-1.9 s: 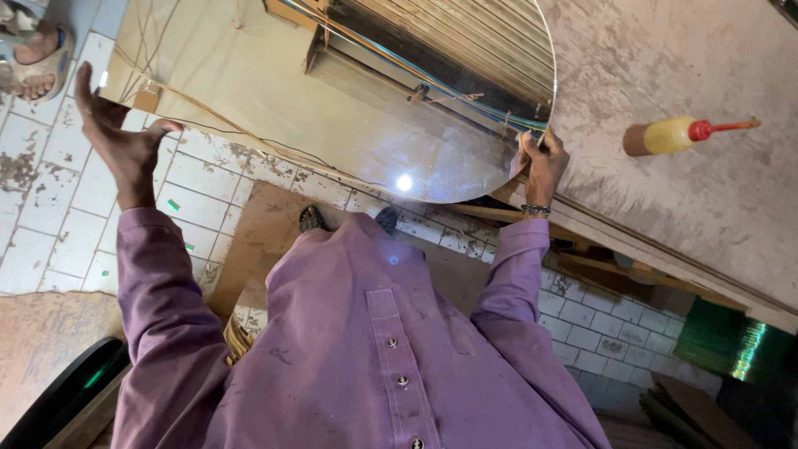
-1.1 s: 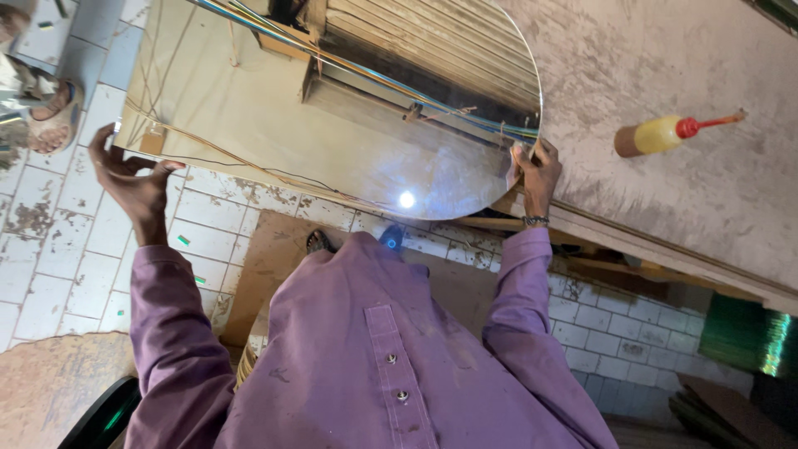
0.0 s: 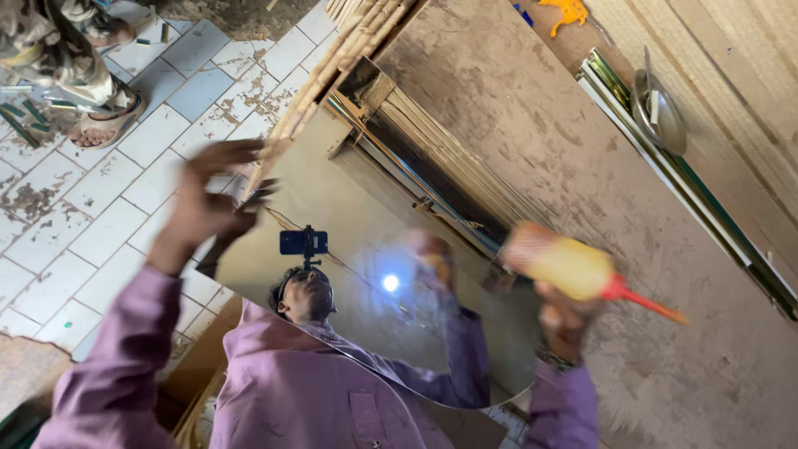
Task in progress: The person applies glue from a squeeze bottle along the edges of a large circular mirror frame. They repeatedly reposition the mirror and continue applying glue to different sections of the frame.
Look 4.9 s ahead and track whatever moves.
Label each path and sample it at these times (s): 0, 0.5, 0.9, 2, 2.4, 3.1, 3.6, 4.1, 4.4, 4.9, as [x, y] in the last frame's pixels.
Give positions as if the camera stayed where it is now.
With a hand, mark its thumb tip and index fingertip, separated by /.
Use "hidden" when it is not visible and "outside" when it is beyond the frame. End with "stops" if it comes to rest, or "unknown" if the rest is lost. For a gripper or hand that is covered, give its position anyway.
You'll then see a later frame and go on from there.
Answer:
yellow glue bottle with red nozzle: [567, 264] [251, 36] [266, 41] [286, 140] [303, 166] [292, 162] [258, 165] [235, 188] [210, 201] [142, 165]
left hand: [258, 202]/[256, 164] [330, 186]/[302, 101] [334, 145]/[311, 103] [305, 195]/[309, 180] [324, 215]/[317, 203] [316, 198]/[316, 197] [289, 202]/[295, 201] [272, 219]/[280, 214] [255, 229]/[265, 224] [214, 234]/[222, 205]
right hand: [553, 274]/[613, 248] [417, 185]/[437, 157] [424, 150]/[437, 110] [435, 188]/[423, 153] [429, 205]/[422, 165] [427, 217]/[421, 179] [423, 229]/[406, 186] [411, 251]/[390, 204] [390, 263]/[376, 214] [414, 216]/[405, 197]

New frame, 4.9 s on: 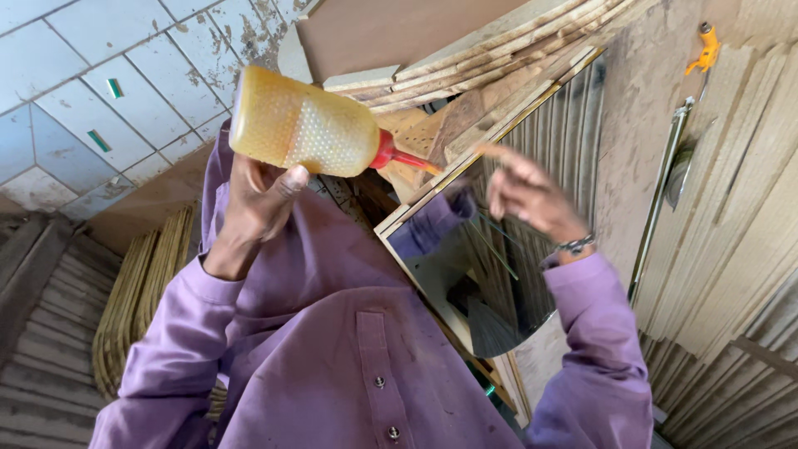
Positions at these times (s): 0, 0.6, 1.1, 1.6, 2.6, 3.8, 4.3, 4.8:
yellow glue bottle with red nozzle: [312, 126] [303, 177] [341, 165] [320, 142] [311, 105] outside outside outside
left hand: [306, 170]/[288, 113] [333, 237]/[265, 133] [364, 204]/[331, 129] [324, 168]/[302, 117] [300, 113]/[301, 91] outside outside outside
right hand: [492, 177]/[477, 145] [583, 67]/[571, 48] [464, 166]/[451, 127] [428, 191]/[435, 131] [499, 143]/[489, 115] [595, 19]/outside [565, 8]/outside [566, 22]/outside

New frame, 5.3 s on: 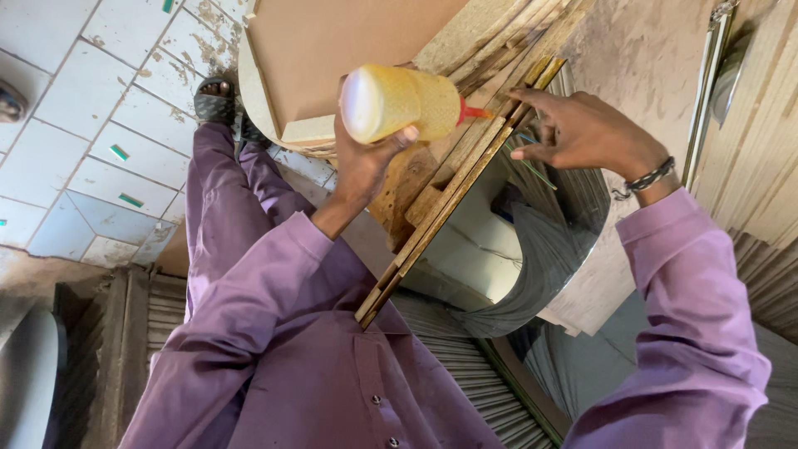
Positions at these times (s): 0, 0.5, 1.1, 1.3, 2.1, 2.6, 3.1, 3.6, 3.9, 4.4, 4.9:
yellow glue bottle with red nozzle: [403, 105] [408, 109] [360, 146] [344, 157] [295, 188] [279, 168] [358, 130] [395, 144] [365, 131] [320, 135] [294, 131]
left hand: [417, 131]/[383, 75] [417, 129]/[388, 79] [356, 158]/[334, 128] [336, 170]/[317, 141] [285, 187]/[288, 166] [268, 184]/[265, 141] [383, 194]/[330, 100] [420, 173]/[385, 110] [380, 162]/[354, 102] [320, 154]/[295, 101] [302, 172]/[284, 127]
right hand: [514, 162]/[517, 94] [510, 179]/[498, 111] [516, 187]/[491, 128] [514, 203]/[480, 138] [447, 275]/[421, 205] [429, 319]/[396, 260] [530, 167]/[496, 123] [520, 168]/[516, 101] [532, 164]/[500, 107] [488, 177]/[476, 132] [537, 86]/[515, 51]

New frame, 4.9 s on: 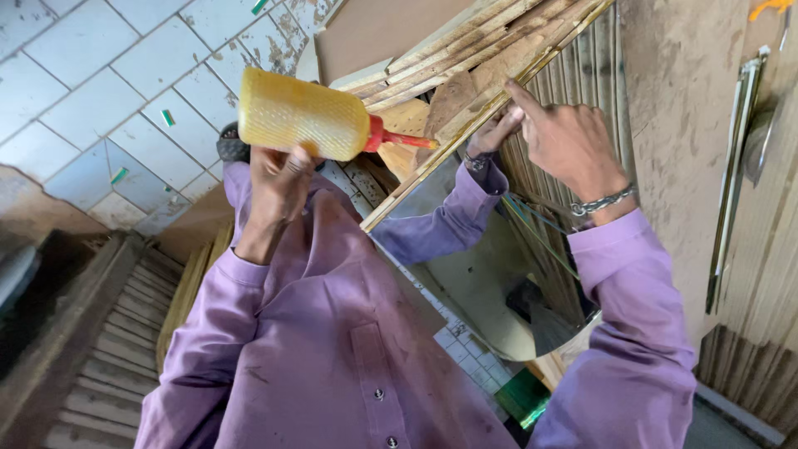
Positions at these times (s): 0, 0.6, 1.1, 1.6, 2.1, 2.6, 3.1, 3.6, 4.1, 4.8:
yellow glue bottle with red nozzle: [309, 116] [359, 135] [370, 133] [351, 137] [343, 120] [352, 106] [348, 102] [347, 105] [350, 104] [334, 85]
left hand: [308, 150]/[301, 114] [372, 186]/[348, 109] [374, 160]/[361, 108] [345, 159]/[341, 113] [331, 131]/[334, 108] [342, 111]/[347, 95] [338, 98]/[353, 90] [336, 88]/[358, 93] [341, 88]/[357, 96] [311, 65]/[336, 74]
right hand: [528, 120]/[510, 87] [523, 159]/[502, 127] [463, 203]/[474, 142] [462, 210]/[462, 164] [459, 186]/[462, 144] [468, 177]/[479, 134] [447, 174]/[446, 125] [456, 171]/[455, 133] [439, 176]/[447, 128] [488, 158]/[477, 108]

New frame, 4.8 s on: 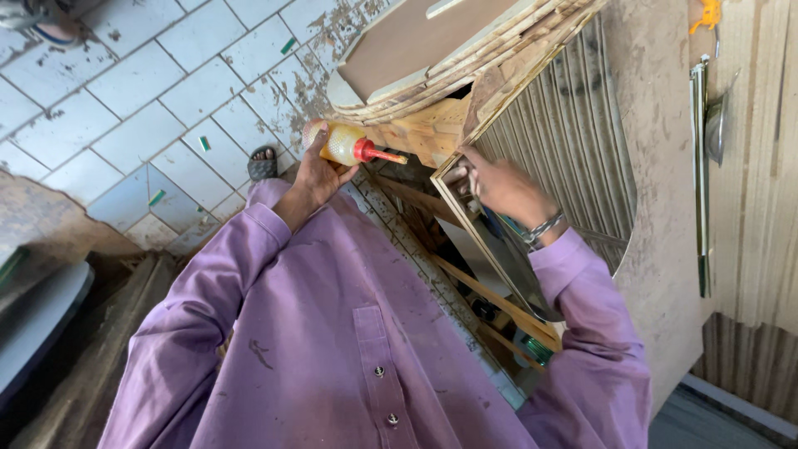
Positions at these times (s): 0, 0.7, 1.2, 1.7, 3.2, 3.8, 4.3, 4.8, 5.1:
arched mirror with wooden backing: [549, 168] [549, 168] [549, 168] [554, 73] [461, 46] [461, 50] [506, 179] stops
yellow glue bottle with red nozzle: [342, 143] [340, 122] [429, 186] [611, 257] [597, 209] [618, 220] [507, 223] [257, 158] [270, 127]
left hand: [322, 127]/[344, 136] [319, 105]/[350, 117] [400, 166]/[423, 182] [427, 133]/[438, 134] [409, 129]/[392, 125] [398, 130]/[386, 111] [495, 285]/[433, 242] [293, 176]/[203, 143] [267, 161]/[235, 122]
right hand: [480, 188]/[465, 146] [435, 172]/[414, 168] [412, 214]/[470, 180] [599, 252]/[643, 279] [579, 197]/[627, 208] [598, 211]/[649, 218] [530, 255]/[523, 177] [391, 70]/outside [393, 62]/outside

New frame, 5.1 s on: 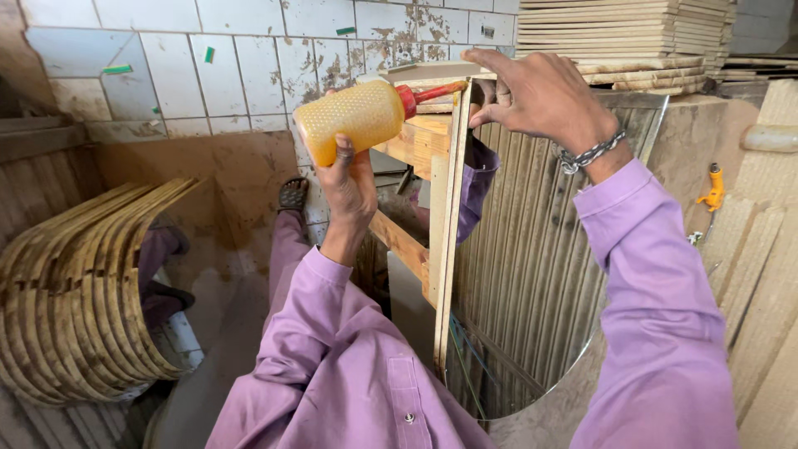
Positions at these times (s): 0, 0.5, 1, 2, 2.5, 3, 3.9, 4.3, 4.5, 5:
yellow glue bottle with red nozzle: [353, 120] [357, 144] [359, 153] [326, 186] [332, 195] [383, 151] [380, 123] [381, 139] [384, 155] [393, 192]
left hand: [342, 139]/[318, 102] [337, 157]/[338, 136] [337, 164]/[340, 147] [321, 220]/[311, 184] [328, 226]/[318, 191] [420, 179]/[348, 127] [390, 148]/[351, 111] [385, 162]/[350, 128] [385, 174]/[350, 143] [384, 206]/[367, 179]
right hand: [471, 127]/[473, 54] [505, 110]/[462, 88] [538, 94]/[463, 79] [521, 45]/[495, 29] [568, 11]/outside [549, 50]/[538, 14] [539, 48]/[530, 32] [547, 64]/[491, 46] [549, 72]/[491, 56] [557, 131]/[495, 116]

